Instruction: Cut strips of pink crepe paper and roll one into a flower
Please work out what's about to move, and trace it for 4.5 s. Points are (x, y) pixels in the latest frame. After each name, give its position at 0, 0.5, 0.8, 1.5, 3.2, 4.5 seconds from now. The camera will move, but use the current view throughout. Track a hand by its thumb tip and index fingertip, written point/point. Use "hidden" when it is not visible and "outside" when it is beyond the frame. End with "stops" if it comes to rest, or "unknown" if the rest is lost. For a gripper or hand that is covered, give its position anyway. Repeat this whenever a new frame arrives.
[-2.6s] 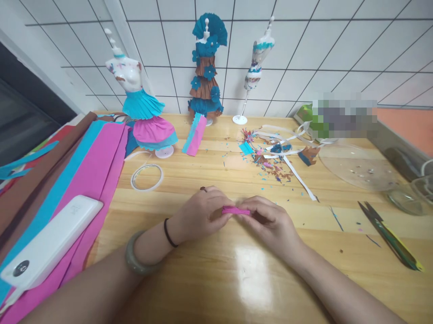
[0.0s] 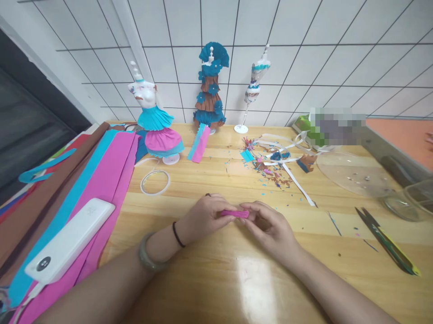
folded pink crepe paper strip: (235, 214) (233, 214) (232, 214) (229, 215) (231, 201) (234, 205)
green and yellow thread snips: (387, 241) (387, 241) (387, 241) (387, 241) (370, 212) (244, 210)
left hand: (235, 218)/(241, 214) (235, 218)/(240, 216) (235, 218)/(240, 215) (235, 219)/(239, 219) (233, 205)/(233, 205) (236, 213)/(239, 211)
right hand: (244, 219)/(240, 208) (243, 219)/(239, 216) (244, 218)/(240, 217) (243, 219)/(238, 218) (360, 212)/(351, 208) (244, 216)/(235, 208)

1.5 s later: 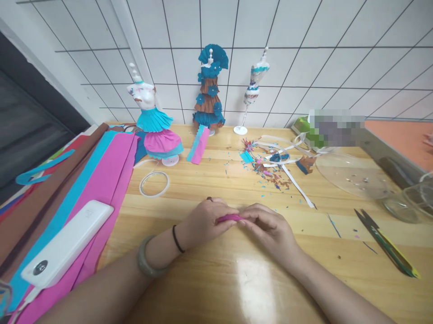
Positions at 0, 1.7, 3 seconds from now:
folded pink crepe paper strip: (229, 218) (230, 203) (234, 208)
green and yellow thread snips: (387, 244) (370, 216) (243, 212)
left hand: (235, 222)/(239, 221) (233, 208)/(233, 207) (236, 216)/(238, 213)
right hand: (243, 221)/(238, 220) (359, 215)/(350, 211) (244, 219)/(235, 210)

